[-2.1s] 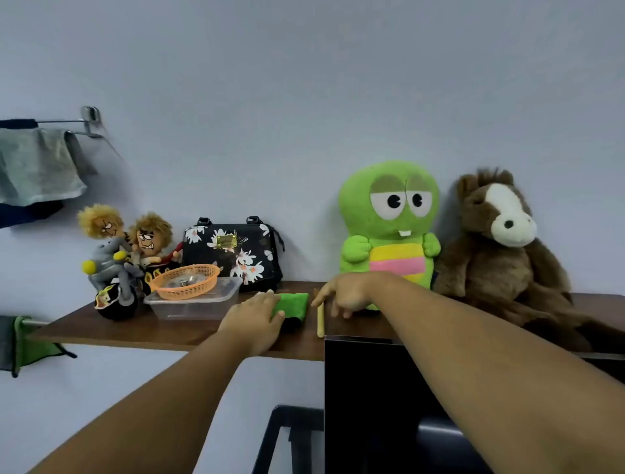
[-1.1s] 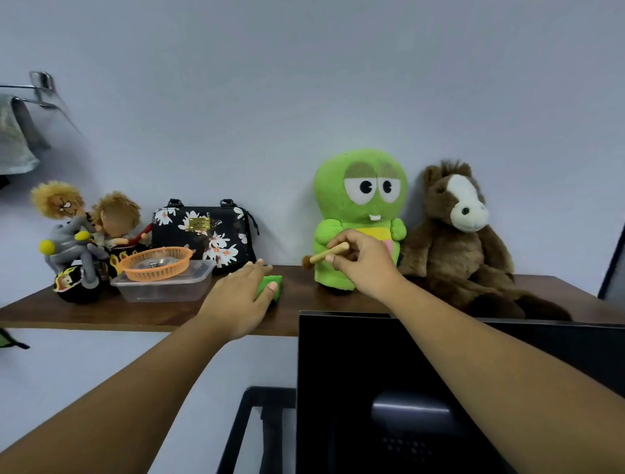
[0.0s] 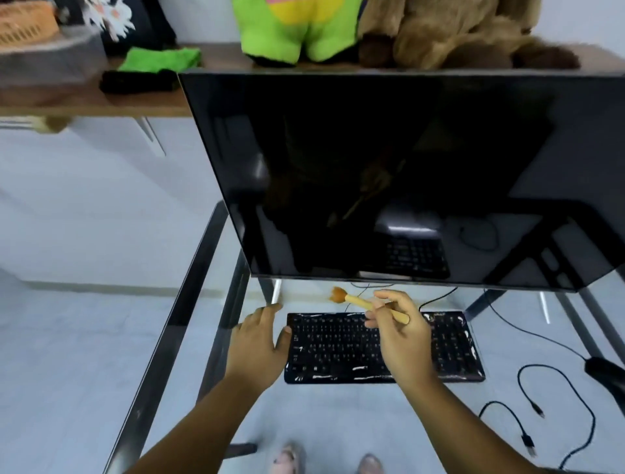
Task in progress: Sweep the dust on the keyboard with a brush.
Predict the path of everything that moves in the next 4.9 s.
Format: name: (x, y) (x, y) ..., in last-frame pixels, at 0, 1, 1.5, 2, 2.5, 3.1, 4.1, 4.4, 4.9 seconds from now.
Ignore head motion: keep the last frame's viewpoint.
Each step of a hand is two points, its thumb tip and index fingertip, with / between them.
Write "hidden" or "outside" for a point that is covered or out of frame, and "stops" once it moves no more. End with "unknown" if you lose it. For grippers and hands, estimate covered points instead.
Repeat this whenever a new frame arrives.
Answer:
small wooden-handled brush: (369, 305) (330, 331) (340, 336) (361, 332) (414, 334) (428, 334) (468, 346) (469, 353) (433, 337)
left hand: (287, 325)/(281, 305) (303, 373)/(301, 339) (316, 365)/(305, 326) (330, 357)/(314, 321) (354, 363)/(338, 325) (378, 363)/(359, 324) (408, 369)/(386, 329) (411, 368)/(387, 328) (358, 368)/(330, 326)
right hand: (377, 303)/(373, 300) (329, 333)/(330, 332) (345, 340)/(344, 340) (365, 337)/(365, 338) (415, 337)/(417, 339) (432, 336)/(434, 338) (475, 349)/(478, 354) (475, 358)/(479, 362) (434, 342)/(439, 342)

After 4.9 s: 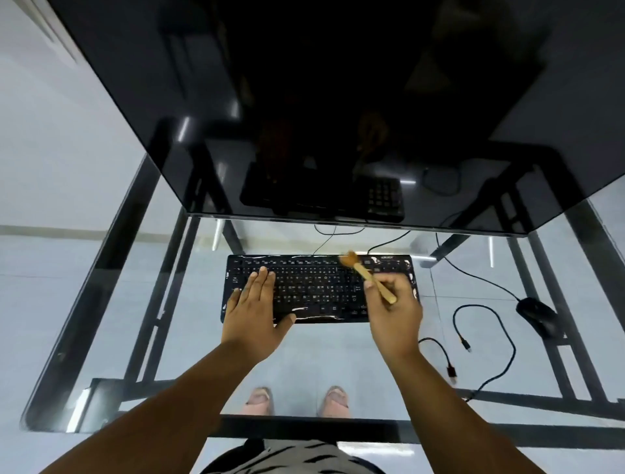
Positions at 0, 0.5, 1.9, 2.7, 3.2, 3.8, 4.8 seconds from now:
small wooden-handled brush: (368, 278) (242, 286) (288, 294) (334, 284) (318, 301) (354, 294) (417, 297)
left hand: (293, 309)/(267, 268) (234, 339)/(208, 279) (253, 328)/(231, 270) (279, 323)/(261, 270) (285, 322)/(261, 269) (307, 318)/(286, 271) (345, 325)/(325, 276)
right hand: (369, 283)/(373, 283) (246, 293)/(244, 287) (291, 300)/(289, 290) (333, 294)/(334, 282) (324, 307)/(319, 299) (360, 302)/(355, 293) (421, 308)/(416, 298)

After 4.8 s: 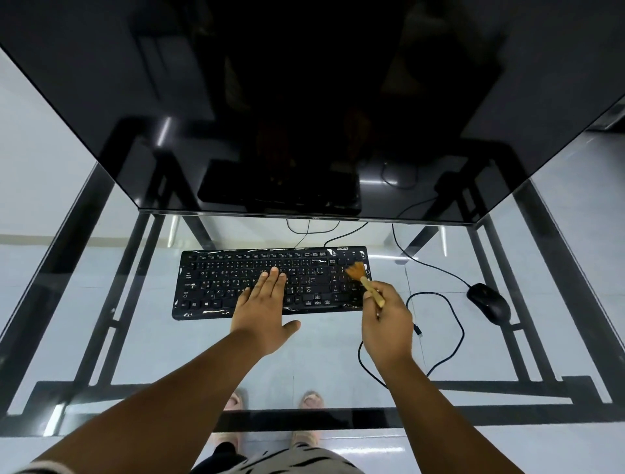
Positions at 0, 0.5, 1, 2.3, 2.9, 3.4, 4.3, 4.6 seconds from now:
small wooden-handled brush: (367, 284) (352, 284) (244, 287) (223, 294) (239, 291) (247, 287) (308, 299) (331, 289)
left hand: (300, 315)/(280, 268) (284, 314)/(263, 267) (208, 317)/(174, 267) (190, 335)/(173, 281) (192, 336)/(199, 289) (201, 331)/(199, 287) (250, 321)/(239, 277) (256, 321)/(242, 278)
right hand: (370, 294)/(367, 285) (358, 293)/(354, 284) (247, 288)/(251, 290) (231, 292)/(229, 298) (248, 292)/(243, 294) (254, 287)/(252, 288) (312, 301)/(310, 302) (334, 292)/(332, 291)

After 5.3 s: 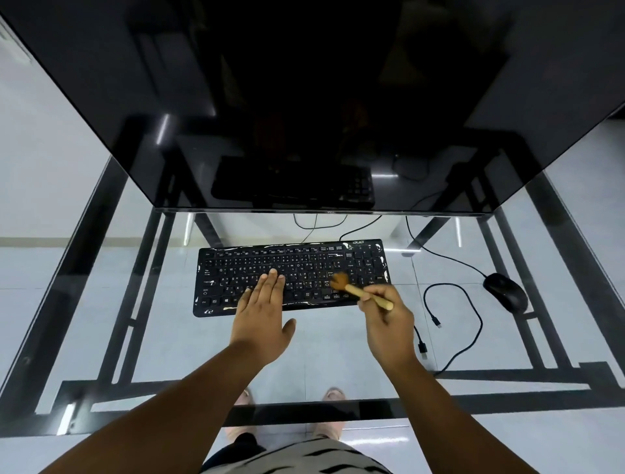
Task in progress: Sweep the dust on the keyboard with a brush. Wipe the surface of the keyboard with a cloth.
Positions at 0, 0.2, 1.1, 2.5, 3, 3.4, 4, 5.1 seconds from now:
small wooden-handled brush: (362, 293) (381, 295) (383, 287) (275, 342) (280, 347) stops
left hand: (294, 313)/(279, 270) (305, 311)/(291, 269) (324, 310)/(311, 268) (219, 309)/(209, 284) (213, 309)/(199, 283) (147, 233)/(127, 198) outside outside
right hand: (365, 298)/(363, 296) (383, 299)/(382, 298) (392, 291)/(389, 289) (301, 343)/(288, 335) (285, 340)/(285, 323) (212, 234)/(213, 203) outside outside

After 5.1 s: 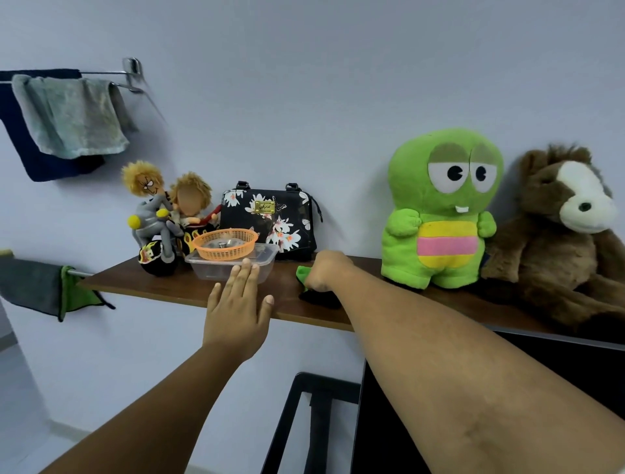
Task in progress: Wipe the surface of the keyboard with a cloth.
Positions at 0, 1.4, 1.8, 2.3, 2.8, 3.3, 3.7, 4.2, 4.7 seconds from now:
green and black cloth: (311, 282) outside outside outside outside outside outside outside outside
left hand: (267, 293)/(255, 263) outside outside outside outside outside outside outside outside
right hand: (306, 275)/(321, 277) outside outside outside outside outside outside outside outside

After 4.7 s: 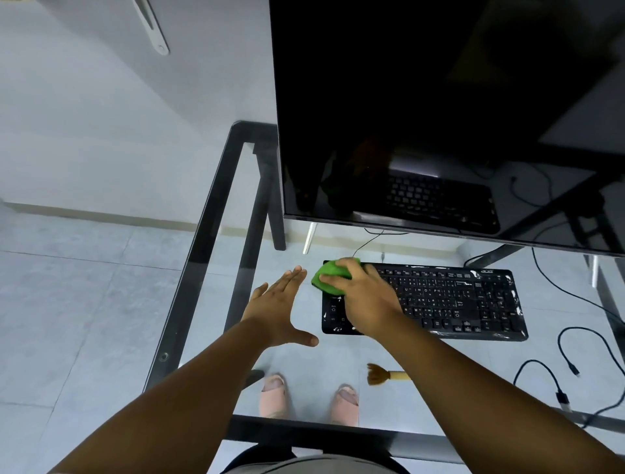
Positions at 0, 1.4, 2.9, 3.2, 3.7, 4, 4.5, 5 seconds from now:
green and black cloth: (331, 277) (337, 319) (393, 337) (375, 338) (392, 332) (402, 331) (422, 339) (459, 343)
left hand: (318, 338)/(302, 266) (313, 341)/(303, 269) (319, 319)/(320, 285) (325, 323)/(318, 284) (327, 324)/(324, 284) (326, 323)/(324, 284) (339, 321)/(326, 283) (404, 340)/(388, 289)
right hand: (355, 298)/(321, 273) (358, 335)/(326, 329) (399, 365)/(385, 336) (382, 364)/(368, 334) (398, 354)/(388, 326) (403, 352)/(397, 324) (425, 361)/(417, 334) (462, 365)/(454, 336)

